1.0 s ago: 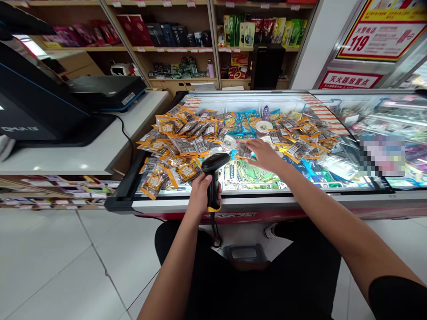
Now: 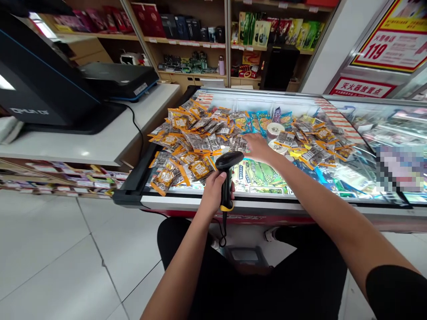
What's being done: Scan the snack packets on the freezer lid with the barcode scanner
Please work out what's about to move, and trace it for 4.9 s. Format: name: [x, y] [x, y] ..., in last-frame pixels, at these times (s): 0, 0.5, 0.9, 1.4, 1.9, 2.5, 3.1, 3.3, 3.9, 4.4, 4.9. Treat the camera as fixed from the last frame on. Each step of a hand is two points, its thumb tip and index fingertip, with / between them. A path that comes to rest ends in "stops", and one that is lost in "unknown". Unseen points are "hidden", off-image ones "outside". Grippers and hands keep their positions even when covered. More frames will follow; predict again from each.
black and yellow barcode scanner: [228, 173] [238, 175] [226, 172] [227, 172] [226, 172] [229, 171] [227, 171] [227, 171] [224, 171] [231, 173] [229, 173]
orange-edged clear snack packet: [239, 144] [247, 150] [257, 153] [286, 146] [287, 150] [287, 150] hidden hidden hidden hidden hidden
orange-edged clear snack packet: hidden hidden hidden hidden [236, 138] [249, 156] [276, 144] [289, 142] hidden hidden hidden
orange-edged clear snack packet: hidden hidden hidden hidden hidden hidden hidden hidden [230, 141] [251, 161] [254, 157]
left hand: [226, 173]/[230, 176] [239, 173]/[239, 180] [225, 171]/[229, 176] [226, 172]/[230, 176] [225, 172]/[229, 176] [228, 170]/[232, 175] [226, 171]/[230, 174] [226, 171]/[230, 175] [224, 171]/[228, 174] [229, 171]/[234, 175] [229, 172]/[232, 175]
right hand: [239, 155]/[240, 137] [248, 165]/[245, 144] [252, 163]/[253, 144] [282, 158]/[283, 139] [231, 144]/[236, 136] [243, 169]/[244, 145] [273, 154]/[272, 138] [283, 152]/[283, 139] [232, 149]/[228, 140] [247, 172]/[247, 159] [252, 167]/[252, 156]

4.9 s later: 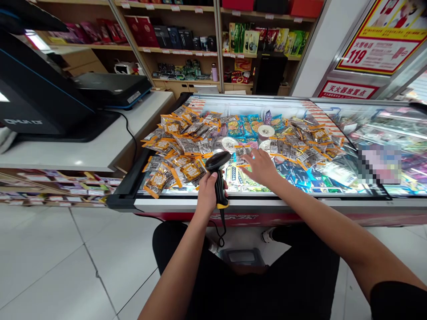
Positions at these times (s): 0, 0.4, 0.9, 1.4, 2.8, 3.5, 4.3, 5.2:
orange-edged clear snack packet: [244, 157] [272, 144] hidden hidden hidden hidden hidden hidden
orange-edged clear snack packet: hidden hidden [229, 127] [237, 151] [278, 137] hidden hidden hidden
orange-edged clear snack packet: hidden hidden hidden hidden hidden [211, 131] [235, 143] [277, 139]
right hand: [241, 167]/[242, 157] [268, 155]/[274, 142] [227, 131]/[229, 123] [239, 171]/[238, 157] [264, 143]/[276, 136] [218, 125]/[218, 125] [240, 140]/[241, 137] [250, 144]/[262, 134]

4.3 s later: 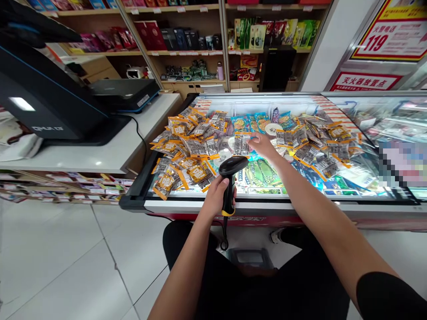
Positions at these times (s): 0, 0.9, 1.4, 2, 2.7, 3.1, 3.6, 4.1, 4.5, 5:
black and yellow barcode scanner: [230, 178] [225, 178] [203, 178] [230, 176] [248, 179] [212, 171] [192, 179] [205, 180] stops
orange-edged clear snack packet: [242, 144] [285, 138] [285, 138] [285, 138] hidden hidden hidden hidden hidden hidden
orange-edged clear snack packet: hidden hidden [210, 153] [252, 151] [253, 150] [277, 140] hidden hidden hidden hidden
orange-edged clear snack packet: hidden hidden hidden [210, 151] [210, 151] [206, 154] [200, 156] [204, 153] [219, 151] [266, 136]
left hand: [229, 178]/[233, 182] [224, 177]/[228, 181] [196, 181]/[208, 181] [230, 176]/[233, 180] [250, 180]/[250, 185] [209, 174]/[215, 173] [191, 184]/[198, 184] [207, 180]/[210, 187] stops
right hand: [247, 140]/[247, 137] [257, 144]/[269, 133] [214, 164]/[207, 152] [254, 163]/[254, 141] [254, 162]/[250, 147] [264, 148]/[261, 137] [209, 164]/[206, 143] [216, 159]/[211, 140] [228, 157]/[225, 140] [246, 146]/[244, 129]

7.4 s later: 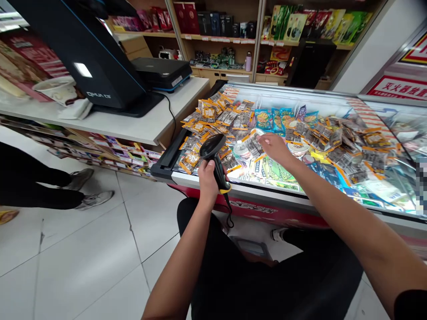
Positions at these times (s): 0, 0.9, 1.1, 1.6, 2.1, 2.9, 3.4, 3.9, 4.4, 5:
black and yellow barcode scanner: [215, 158] [243, 161] [243, 161] [213, 157] [210, 160] [250, 166] [254, 168] [204, 160] [208, 159] [249, 155]
orange-edged clear snack packet: [254, 145] [259, 154] [259, 154] [295, 129] [295, 126] [295, 126] [295, 126] hidden hidden hidden
orange-edged clear snack packet: [230, 163] [230, 163] [230, 163] [230, 163] [239, 155] [252, 141] [253, 141] [282, 126] hidden hidden
orange-edged clear snack packet: hidden hidden hidden hidden hidden [227, 153] [227, 153] [227, 153] [240, 146] [265, 143]
left hand: [213, 160]/[219, 161] [246, 159]/[246, 166] [246, 160]/[246, 166] [212, 160]/[217, 161] [210, 162]/[215, 161] [252, 167]/[253, 172] [258, 171]/[257, 176] [202, 161]/[208, 165] [207, 160]/[211, 163] [252, 156]/[252, 162]
right hand: [257, 136]/[257, 144] [257, 161]/[255, 149] [257, 161]/[255, 149] [289, 130]/[297, 125] [243, 169]/[236, 161] [258, 155]/[258, 133] [259, 155]/[254, 138] [264, 138]/[271, 123] [248, 148]/[246, 143] [265, 151]/[268, 141]

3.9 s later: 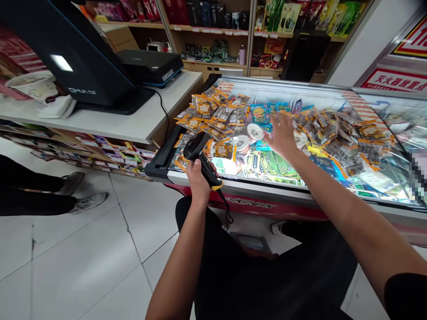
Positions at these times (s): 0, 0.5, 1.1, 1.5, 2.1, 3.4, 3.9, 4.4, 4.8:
black and yellow barcode scanner: [201, 157] [205, 156] [248, 152] [249, 149] [220, 150] [233, 152] [232, 153] [225, 152] [225, 152]
orange-edged clear snack packet: [224, 151] [237, 142] [263, 138] [264, 136] [288, 124] hidden hidden hidden hidden
orange-edged clear snack packet: hidden hidden hidden hidden hidden [246, 139] [248, 139] [288, 115] hidden
left hand: [199, 158]/[205, 163] [204, 157]/[208, 161] [250, 152]/[251, 158] [253, 151]/[254, 156] [221, 151]/[224, 154] [234, 153]/[235, 159] [232, 152]/[235, 157] [225, 155]/[228, 158] [223, 154]/[227, 157]
right hand: [262, 133]/[269, 117] [245, 144]/[243, 139] [263, 147]/[265, 136] [263, 147]/[267, 137] [279, 132]/[286, 124] [252, 152]/[246, 146] [255, 150]/[249, 144] [272, 123]/[277, 117] [238, 121]/[237, 112]

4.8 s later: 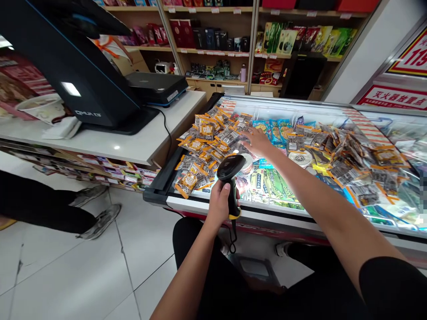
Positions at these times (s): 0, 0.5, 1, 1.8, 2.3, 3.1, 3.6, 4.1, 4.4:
black and yellow barcode scanner: [230, 179] [235, 178] [243, 178] [260, 175] [229, 173] [243, 181] [244, 181] [219, 178] [220, 177]
orange-edged clear snack packet: [239, 140] [249, 147] [257, 152] [264, 157] [301, 139] hidden hidden hidden hidden
orange-edged clear snack packet: hidden hidden hidden hidden hidden [252, 167] [252, 168] [298, 139] [290, 138]
left hand: [229, 182]/[232, 183] [236, 184]/[238, 181] [247, 181]/[247, 183] [264, 180]/[263, 183] [233, 176]/[232, 178] [244, 181]/[245, 186] [247, 182]/[247, 187] [217, 178]/[221, 182] [220, 180]/[224, 181]
right hand: [242, 141]/[241, 132] [252, 152]/[248, 142] [262, 159]/[258, 151] [267, 172]/[262, 165] [283, 156]/[291, 143] [254, 181]/[249, 167] [254, 182]/[248, 168] [288, 148]/[295, 144] [253, 133]/[255, 124]

